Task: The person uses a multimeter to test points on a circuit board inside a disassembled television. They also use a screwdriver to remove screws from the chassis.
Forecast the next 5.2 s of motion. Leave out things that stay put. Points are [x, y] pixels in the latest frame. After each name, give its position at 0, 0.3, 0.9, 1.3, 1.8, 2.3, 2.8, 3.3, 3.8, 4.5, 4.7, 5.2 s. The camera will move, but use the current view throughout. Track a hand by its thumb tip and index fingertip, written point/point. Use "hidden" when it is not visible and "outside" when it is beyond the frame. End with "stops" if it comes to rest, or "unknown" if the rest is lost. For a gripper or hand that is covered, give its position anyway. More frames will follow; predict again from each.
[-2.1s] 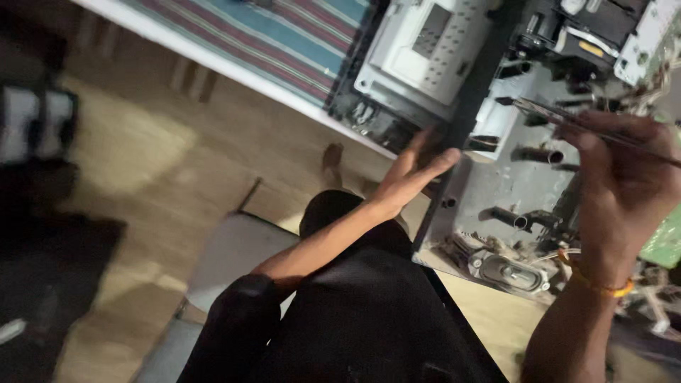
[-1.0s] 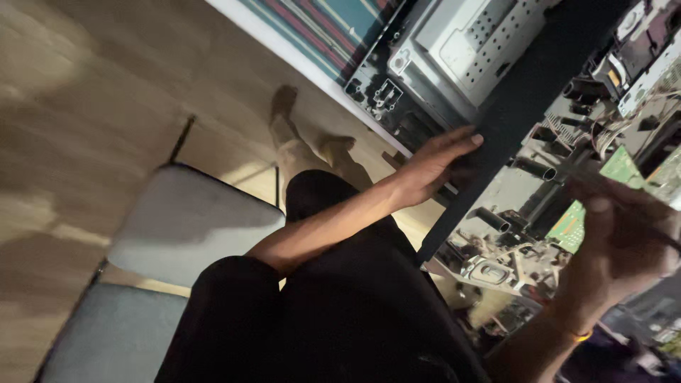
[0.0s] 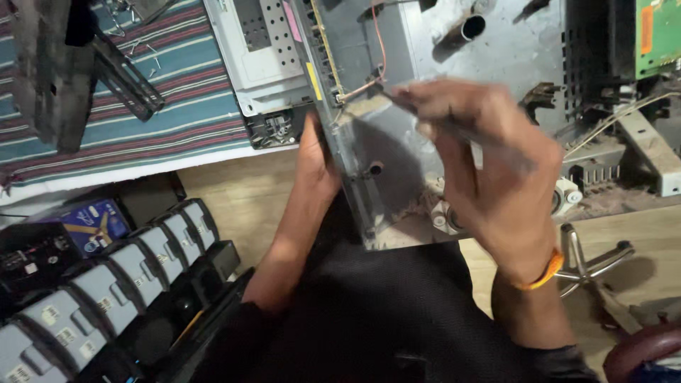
metal tweezers: [458, 128] [395, 74] [423, 122] [412, 162] [414, 164] [398, 145] [415, 113] [382, 111] [348, 79] [340, 49] [353, 39] [358, 39]
television back casing with circuit boards: [521, 85] [528, 100] [499, 93] [458, 102] [461, 92] [482, 74] [489, 69] [571, 40] outside outside outside outside
left hand: [314, 102]/[344, 100] [302, 105]/[335, 103] [296, 106]/[334, 105] [289, 134]/[321, 132] [301, 144]/[345, 139] [314, 136]/[372, 141] [321, 131]/[367, 126] [318, 121]/[354, 114] [312, 83]/[340, 72] [308, 64]/[332, 53] [305, 66]/[329, 58] [311, 66]/[340, 56]
right hand: [425, 111]/[430, 101] [380, 84]/[389, 60] [409, 118]/[424, 99] [393, 149]/[414, 138] [396, 155]/[400, 132] [389, 149]/[381, 115] [393, 119]/[382, 87] [379, 122]/[361, 85] [369, 109]/[343, 71] [340, 80]/[338, 58] [343, 69]/[344, 49] [348, 65]/[347, 38]

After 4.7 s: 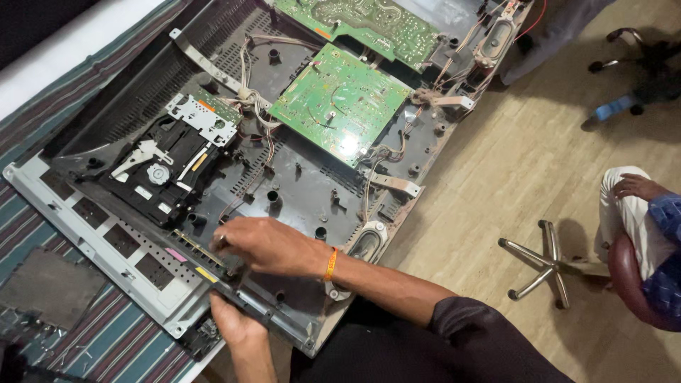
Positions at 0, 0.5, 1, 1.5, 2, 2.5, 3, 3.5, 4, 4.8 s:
metal tweezers: [221, 240] [224, 239] [220, 241] [223, 238] [224, 235] [225, 234] [238, 224] [240, 232] [245, 241] [245, 249]
television back casing with circuit boards: [325, 115] [326, 114] [325, 113] [325, 114] [325, 113] [327, 112] [338, 127] [325, 143] [324, 156] [318, 179]
left hand: [215, 278]/[230, 262] [218, 275]/[235, 255] [218, 286]/[239, 261] [217, 283]/[239, 258] [239, 286]/[236, 278] [248, 294]/[231, 292] [260, 289]/[239, 281] [258, 283]/[243, 277] [261, 295]/[243, 288] [262, 298]/[244, 295]
right hand: [226, 258]/[219, 248] [228, 254]/[217, 243] [222, 256]/[213, 243] [225, 250]/[217, 239] [225, 247]/[219, 235] [225, 248]/[217, 235] [237, 234]/[224, 224] [244, 235]/[235, 229] [247, 249]/[234, 241] [247, 257]/[228, 246]

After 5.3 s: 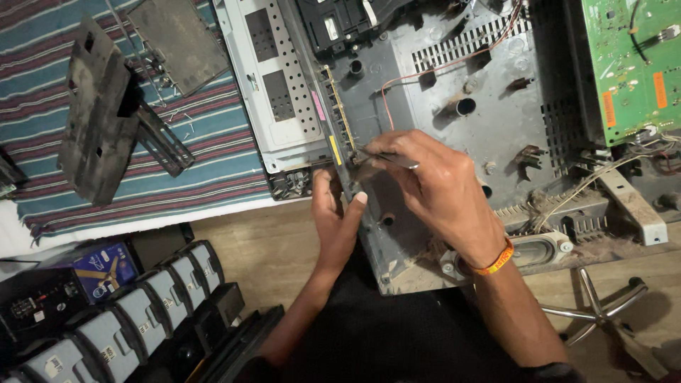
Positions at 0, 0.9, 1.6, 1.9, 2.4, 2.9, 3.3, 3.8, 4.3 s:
metal tweezers: [387, 159] [373, 164] [428, 124] [456, 108] [404, 129] [391, 143] [371, 152] [355, 144] [364, 142]
television back casing with circuit boards: [521, 112] [593, 99] [607, 58] [595, 91] [557, 105] [540, 109] [545, 110] [601, 61] [617, 23]
left hand: [363, 193]/[347, 168] [363, 189]/[346, 165] [351, 177]/[339, 154] [359, 176]/[343, 150] [358, 181]/[344, 161] [358, 185]/[344, 164] [361, 184]/[347, 164] [349, 176]/[334, 152] [341, 171]/[331, 149]
right hand: [391, 165]/[374, 142] [382, 172]/[369, 151] [434, 118]/[429, 82] [440, 114]/[423, 105] [379, 135]/[384, 124] [378, 143]/[378, 134] [357, 158]/[362, 145] [348, 154]/[358, 154] [354, 153]/[359, 145]

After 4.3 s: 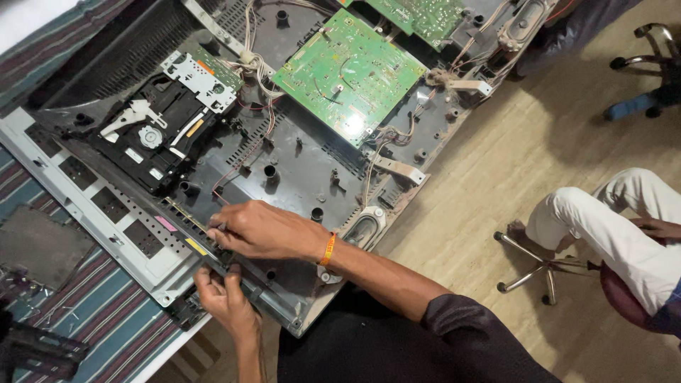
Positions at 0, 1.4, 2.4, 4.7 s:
metal tweezers: [217, 228] [214, 230] [216, 229] [293, 246]
television back casing with circuit boards: [332, 94] [332, 91] [332, 86] [319, 126]
left hand: [235, 268]/[217, 256] [235, 267]/[220, 256] [236, 264]/[222, 255] outside
right hand: [210, 238]/[218, 233] [209, 242]/[217, 235] [212, 238]/[224, 234] [282, 250]/[282, 244]

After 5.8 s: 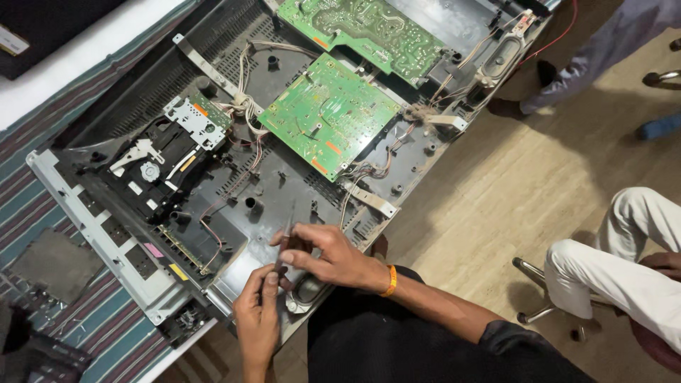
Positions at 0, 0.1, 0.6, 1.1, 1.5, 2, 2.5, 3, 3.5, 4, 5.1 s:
metal tweezers: [286, 236] [297, 237] [326, 236] [401, 203] [408, 197] [419, 177] [506, 115] [609, 2] outside hidden hidden
television back casing with circuit boards: [325, 117] [326, 119] [329, 116] [331, 114] [331, 114] [330, 115] [334, 117] [347, 109] stops
left hand: [276, 274]/[282, 266] [280, 274]/[285, 267] [289, 268]/[289, 263] [368, 287]/[367, 291] [371, 247]/[366, 251] [363, 231]/[357, 237] [410, 213]/[400, 220] [430, 187]/[418, 195] [391, 214]/[384, 220] [398, 214]/[393, 217] unknown
right hand: [285, 256]/[282, 245] [293, 252]/[289, 245] [330, 240]/[321, 236] [395, 212]/[384, 217] [405, 202]/[396, 205] [416, 181]/[405, 183] [515, 100]/[499, 105] outside outside outside [557, 22]/[540, 26]

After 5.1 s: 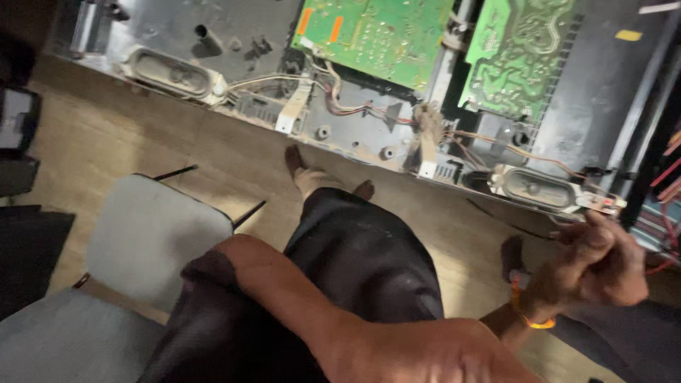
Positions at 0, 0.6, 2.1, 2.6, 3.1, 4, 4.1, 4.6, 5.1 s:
yellow test probe with black lead: outside outside outside outside [613, 279] [238, 145] [201, 129] [291, 76] [307, 21]
yellow test probe with red lead: hidden hidden hidden hidden [615, 270] [516, 161] [607, 166] [527, 156] [477, 100]
right hand: [602, 233]/[592, 218] [587, 223]/[575, 215] unknown

